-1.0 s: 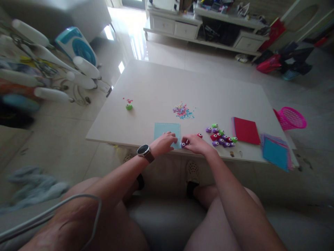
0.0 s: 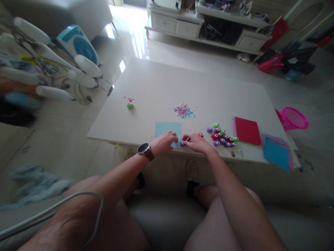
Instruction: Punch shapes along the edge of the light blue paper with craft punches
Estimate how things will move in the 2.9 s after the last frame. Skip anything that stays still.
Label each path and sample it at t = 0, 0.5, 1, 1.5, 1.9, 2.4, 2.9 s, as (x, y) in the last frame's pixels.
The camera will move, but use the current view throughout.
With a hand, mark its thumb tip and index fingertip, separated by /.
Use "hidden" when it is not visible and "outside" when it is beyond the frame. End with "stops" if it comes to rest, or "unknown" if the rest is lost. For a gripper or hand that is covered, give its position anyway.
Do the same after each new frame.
purple craft punch: (182, 144) (181, 143) (181, 143) (182, 143) (187, 141) (194, 140) hidden
right hand: (182, 143)/(182, 143) (181, 143)/(183, 142) (181, 145)/(183, 143) (182, 144)/(183, 142) (188, 145)/(186, 141) (197, 142)/(191, 140) (194, 137)/(188, 128)

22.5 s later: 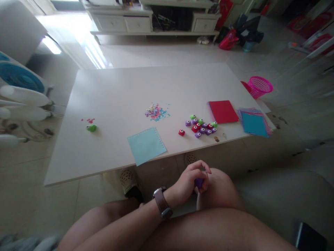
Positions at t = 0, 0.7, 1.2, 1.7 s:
right hand: (194, 174)/(197, 172) (194, 172)/(196, 169) (194, 170)/(196, 165) unknown

